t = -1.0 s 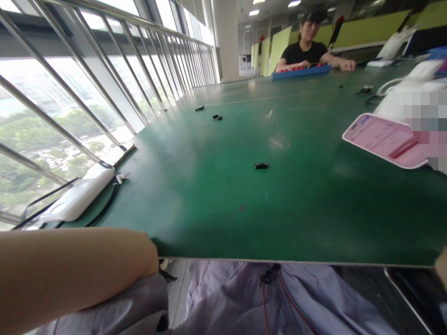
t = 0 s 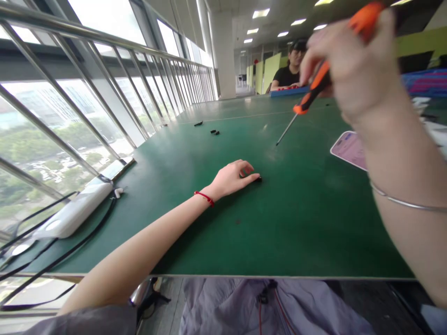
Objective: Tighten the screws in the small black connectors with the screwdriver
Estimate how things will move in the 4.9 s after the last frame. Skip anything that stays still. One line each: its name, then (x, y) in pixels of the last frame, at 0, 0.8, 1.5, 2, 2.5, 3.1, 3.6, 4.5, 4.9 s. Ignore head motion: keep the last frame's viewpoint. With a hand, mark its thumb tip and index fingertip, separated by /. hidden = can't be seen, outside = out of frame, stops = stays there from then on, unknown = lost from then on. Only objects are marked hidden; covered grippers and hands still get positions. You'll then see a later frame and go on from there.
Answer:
left hand: (258, 172)/(253, 171) (254, 182)/(255, 180) stops

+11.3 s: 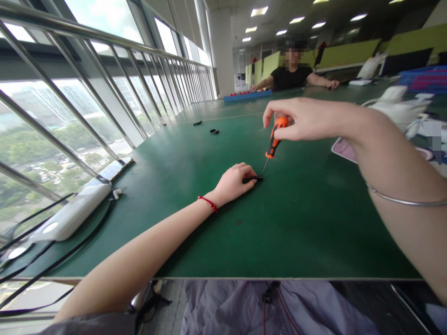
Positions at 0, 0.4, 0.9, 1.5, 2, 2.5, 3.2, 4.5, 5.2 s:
orange and black screwdriver: (274, 146) (273, 146) (273, 147) (273, 147) (279, 141) (273, 145) (270, 147) (289, 165) (290, 167)
left hand: (254, 181)/(255, 180) (254, 181)/(255, 181) (255, 181)/(255, 180) (254, 182)/(255, 180) (261, 182)/(248, 187) (255, 184)/(258, 181) stops
right hand: (267, 137)/(268, 135) (265, 139)/(267, 135) (267, 141)/(268, 137) (263, 135)/(269, 135) (269, 130)/(277, 134) (266, 130)/(273, 136) (262, 134)/(268, 140) (283, 155)/(288, 157) (278, 159)/(282, 159)

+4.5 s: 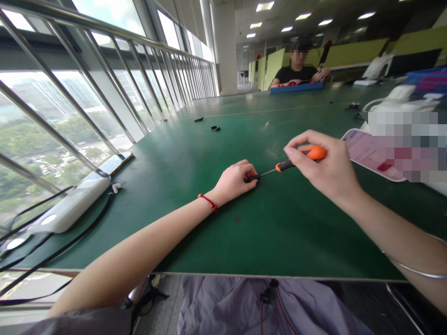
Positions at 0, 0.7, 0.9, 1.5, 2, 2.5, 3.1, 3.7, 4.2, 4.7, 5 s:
orange and black screwdriver: (291, 163) (292, 166) (287, 158) (289, 164) (290, 159) (291, 165) (291, 168) (288, 160) (290, 167) (284, 159) (283, 158)
right hand: (285, 153)/(290, 154) (280, 157)/(284, 156) (281, 160)/(285, 143) (280, 159)/(283, 154) (281, 159)/(287, 141) (280, 159)/(284, 154) (278, 162)/(282, 151) (279, 162)/(285, 143) (278, 162)/(282, 156) (279, 162)/(283, 144) (279, 162)/(283, 145)

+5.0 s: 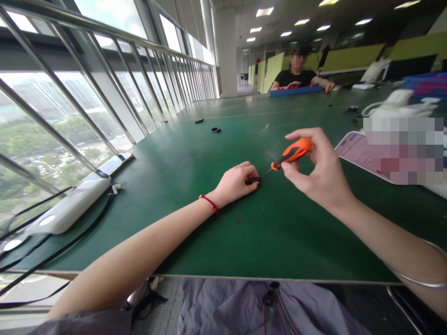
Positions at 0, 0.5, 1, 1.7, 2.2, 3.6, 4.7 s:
orange and black screwdriver: (285, 160) (292, 168) (285, 161) (290, 169) (275, 166) (276, 165) (293, 164)
left hand: (256, 184)/(256, 182) (256, 183)/(256, 182) (255, 182)/(257, 181) (255, 182)/(257, 181) (256, 179)/(254, 179) (251, 170)/(255, 171) (255, 179)/(256, 179)
right hand: (281, 164)/(285, 146) (280, 163)/(284, 153) (280, 164)/(283, 148) (281, 166)/(279, 169) (270, 172)/(267, 170) (273, 172)/(268, 166) (285, 157)/(293, 166)

